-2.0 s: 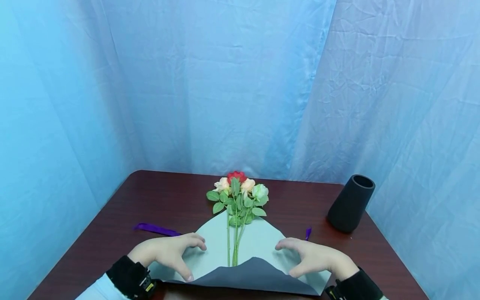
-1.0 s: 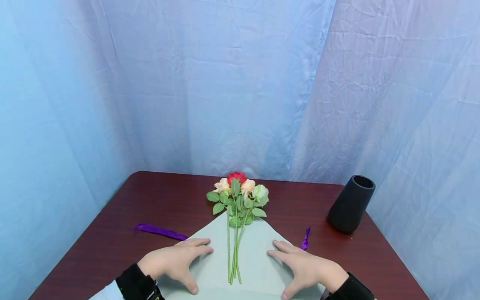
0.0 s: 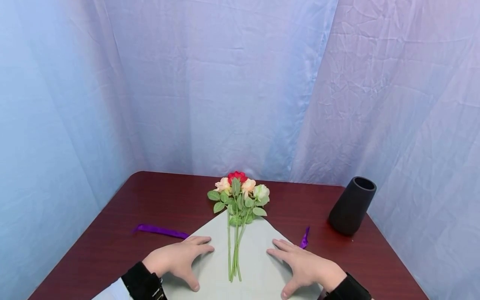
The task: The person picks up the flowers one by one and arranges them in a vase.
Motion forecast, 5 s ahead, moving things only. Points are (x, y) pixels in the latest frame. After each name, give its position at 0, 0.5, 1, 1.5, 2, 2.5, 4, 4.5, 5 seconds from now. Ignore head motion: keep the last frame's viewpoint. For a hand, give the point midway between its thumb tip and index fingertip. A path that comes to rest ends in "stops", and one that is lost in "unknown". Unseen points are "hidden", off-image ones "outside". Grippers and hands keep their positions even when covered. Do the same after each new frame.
pale green wrapping paper: (239, 268) (241, 268) (242, 266) (242, 266) (242, 264) (244, 264) (248, 264) stops
greenish-white rose: (246, 218) (247, 220) (247, 220) (248, 219) (249, 220) (250, 220) (257, 221) stops
left hand: (208, 268) (209, 265) (212, 255) (212, 252) (210, 254) (210, 256) (220, 230) (240, 214) (253, 209)
right hand: (274, 269) (273, 266) (272, 256) (271, 254) (270, 252) (270, 250) (280, 221) (297, 200) (318, 189)

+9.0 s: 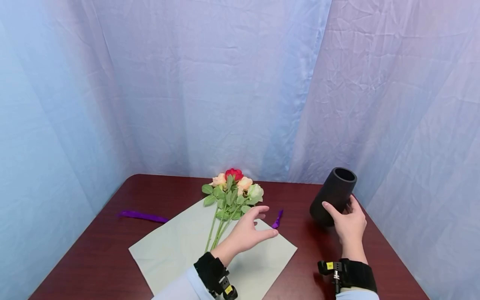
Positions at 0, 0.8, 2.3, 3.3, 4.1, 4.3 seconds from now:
black vase: (333, 197) (305, 195) (289, 211) stops
left hand: (274, 219) (257, 221) (242, 226) (237, 221) (234, 204) (235, 202)
right hand: (338, 196) (311, 193) (294, 209) (298, 212) (302, 206) (300, 207)

